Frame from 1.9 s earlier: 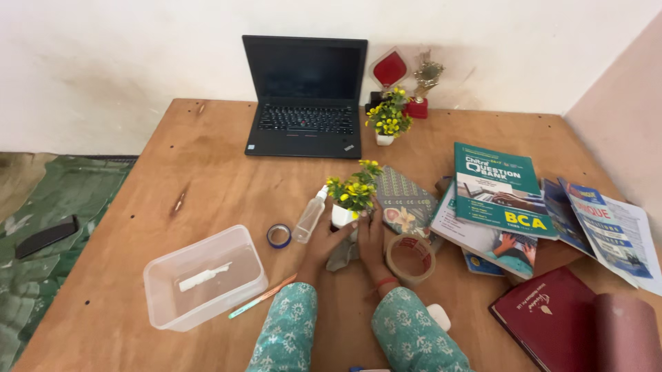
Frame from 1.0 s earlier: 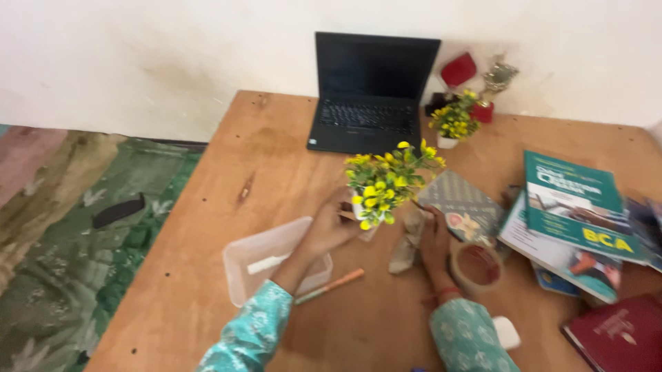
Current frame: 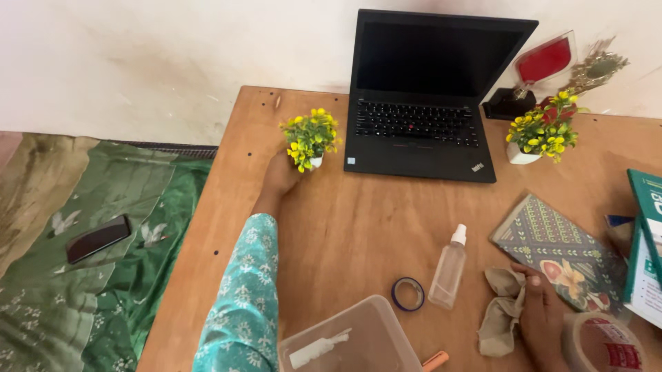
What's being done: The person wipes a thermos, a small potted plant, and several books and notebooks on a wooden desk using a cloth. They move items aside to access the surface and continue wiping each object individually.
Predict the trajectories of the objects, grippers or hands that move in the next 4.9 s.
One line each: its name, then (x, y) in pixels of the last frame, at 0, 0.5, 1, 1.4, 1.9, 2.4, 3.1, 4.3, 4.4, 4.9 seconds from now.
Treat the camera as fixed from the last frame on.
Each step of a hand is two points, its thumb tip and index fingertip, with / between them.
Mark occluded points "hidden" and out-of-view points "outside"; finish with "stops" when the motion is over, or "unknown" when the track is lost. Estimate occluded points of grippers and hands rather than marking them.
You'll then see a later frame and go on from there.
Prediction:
beige wiping cloth: (501, 310) (500, 314) (500, 314) (500, 316) (492, 322) (495, 323) (508, 348) (524, 362) (525, 363) (509, 349)
small clear spray bottle: (449, 270) (449, 270) (449, 270) (449, 270) (449, 270) (449, 270) (458, 280) (499, 304) (499, 305) (501, 311)
small dark blue tape roll: (408, 293) (408, 293) (408, 293) (408, 293) (408, 293) (408, 293) (408, 293) (460, 348) (460, 348) (466, 352)
left hand: (312, 166)/(302, 151) (317, 158)/(304, 148) (308, 162)/(300, 148) (302, 206)/(287, 182) (423, 307)/(398, 254) (486, 371)/(482, 332) (506, 353)/(484, 316) outside/(505, 340) outside/(505, 340) outside/(510, 341)
right hand: (535, 279)/(516, 270) (532, 282)/(514, 273) (533, 282)/(514, 274) (486, 294)/(494, 269) (485, 303)/(489, 276) (487, 320)/(488, 291) (508, 339)/(504, 306) (530, 350)/(516, 329) (529, 349)/(517, 333) (503, 308)/(501, 301)

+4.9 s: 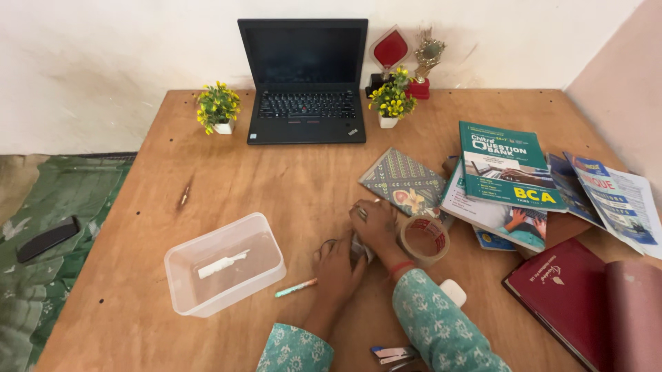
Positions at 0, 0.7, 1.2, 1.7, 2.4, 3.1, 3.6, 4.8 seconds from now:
beige wiping cloth: (361, 242) (353, 229) (355, 233) (348, 233) (359, 223) (354, 224) (354, 242) (523, 257)
pink thermos with black cap: (636, 318) (636, 318) (636, 318) (636, 318) (636, 318) (636, 318) (636, 318) (539, 239)
left hand: (365, 259)/(350, 229) (350, 253)/(343, 225) (357, 261)/(343, 223) (210, 174)/(213, 153) (237, 145)/(225, 130) (236, 146)/(224, 131) (287, 185)/(282, 157) (345, 255)/(324, 231)
right hand: (352, 211)/(355, 208) (349, 233)/(346, 220) (351, 234)/(349, 218) (345, 229)/(344, 213) (357, 233)/(357, 216) (351, 230)/(352, 214) (357, 229)/(352, 215) (515, 268)/(516, 217)

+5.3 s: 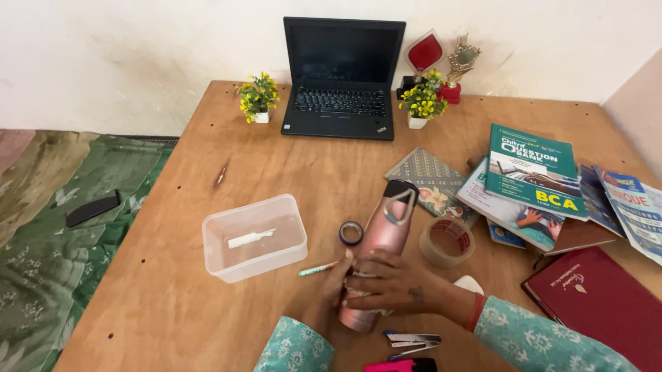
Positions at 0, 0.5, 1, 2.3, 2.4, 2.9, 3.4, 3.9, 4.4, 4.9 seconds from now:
beige wiping cloth: (364, 281) (359, 241) (359, 252) (377, 301) (382, 289) (369, 223) (362, 226) (369, 232) (361, 215) (386, 244)
pink thermos with black cap: (380, 253) (360, 248) (359, 238) (354, 244) (356, 244) (352, 241) (361, 217) (347, 206) (346, 203) (356, 201)
left hand: (348, 253)/(376, 261) (327, 244)/(358, 236) (342, 246)/(362, 237) (347, 241)/(366, 236) (354, 243)/(373, 238) (355, 240)/(373, 238) (340, 217)/(358, 214) (333, 206)/(353, 206) (327, 213)/(343, 206) (335, 206)/(355, 204)
right hand: (375, 307)/(349, 304) (347, 249)/(345, 241) (348, 276)/(346, 244) (349, 240)/(350, 211) (356, 212)/(359, 186) (358, 243)/(360, 215) (337, 259)/(343, 226) (344, 171)/(348, 149) (336, 250)/(351, 213) (351, 189)/(366, 157)

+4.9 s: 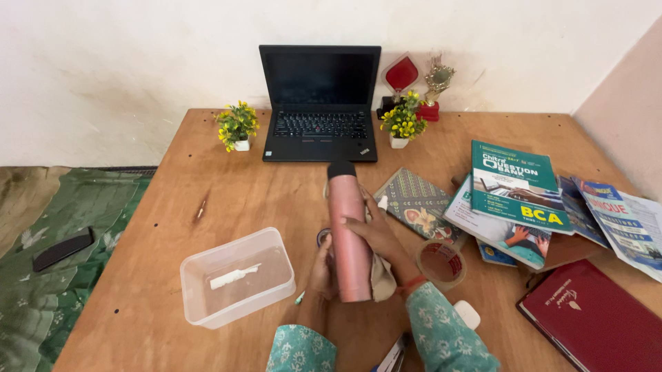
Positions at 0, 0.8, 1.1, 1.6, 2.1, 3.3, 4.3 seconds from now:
beige wiping cloth: (382, 277) (361, 216) (361, 263) (366, 251) (375, 243) (359, 252) (353, 221)
left hand: (327, 237)/(347, 233) (335, 243)/(354, 232) (333, 243)/(360, 238) (329, 240)/(351, 237) (334, 239)/(359, 234) (330, 243)/(353, 234) (338, 242)/(363, 234)
right hand: (342, 221)/(356, 185) (340, 238)/(346, 206) (354, 203)/(364, 177) (339, 274)/(364, 236) (342, 255)/(366, 218) (338, 274)/(354, 235) (337, 235)/(338, 208)

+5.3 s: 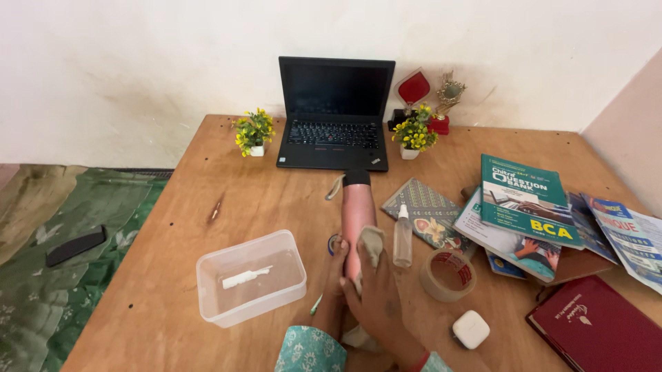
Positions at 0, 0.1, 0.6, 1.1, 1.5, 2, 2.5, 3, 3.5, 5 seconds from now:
beige wiping cloth: (370, 248) (370, 249) (385, 230) (364, 220) (369, 279) (376, 256) (367, 267) (369, 303) (380, 259) (382, 310)
left hand: (340, 243)/(362, 237) (340, 242)/(364, 237) (347, 239)/(369, 237) (351, 241)/(375, 240) (349, 243)/(376, 242) (344, 239)/(367, 239) (349, 240)/(370, 238) (342, 240)/(366, 240) (355, 244)/(369, 234) (384, 264)/(348, 230)
right hand: (344, 281)/(363, 243) (345, 281)/(362, 244) (355, 256)/(376, 214) (354, 228)/(354, 200) (363, 221)/(375, 195) (352, 267)/(375, 225) (358, 221)/(358, 197) (358, 253)/(379, 222) (360, 283)/(382, 246) (394, 247)/(382, 261)

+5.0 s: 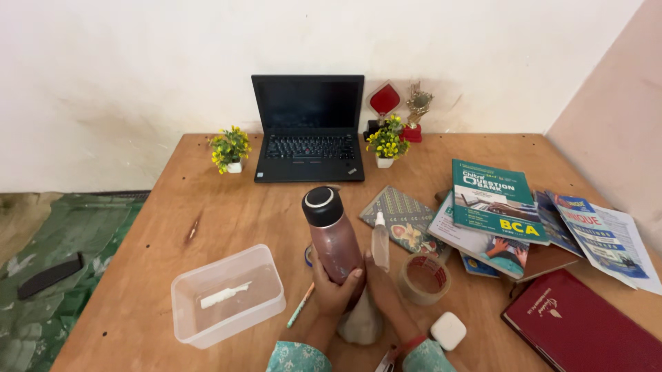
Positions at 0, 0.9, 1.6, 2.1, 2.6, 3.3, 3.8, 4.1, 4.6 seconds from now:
beige wiping cloth: (363, 318) (349, 233) (359, 238) (339, 242) (357, 216) (326, 252) (338, 228) (329, 264) (356, 267)
pink thermos with black cap: (334, 243) (349, 247) (355, 250) (353, 251) (353, 239) (356, 231) (353, 220) (351, 219) (351, 240)
left hand: (359, 270)/(322, 239) (369, 271)/(343, 236) (370, 276)/(349, 244) (373, 273)/(346, 244) (367, 272)/(337, 233) (367, 269)/(344, 230) (370, 265)/(349, 229) (366, 257)/(353, 224) (362, 271)/(349, 238)
right hand: (371, 254)/(361, 269) (328, 187)/(335, 198) (317, 194)/(332, 220) (319, 200)/(333, 207) (321, 192)/(335, 204) (338, 226)/(374, 202) (354, 179)/(361, 173) (331, 239)/(368, 212) (389, 214)/(370, 183)

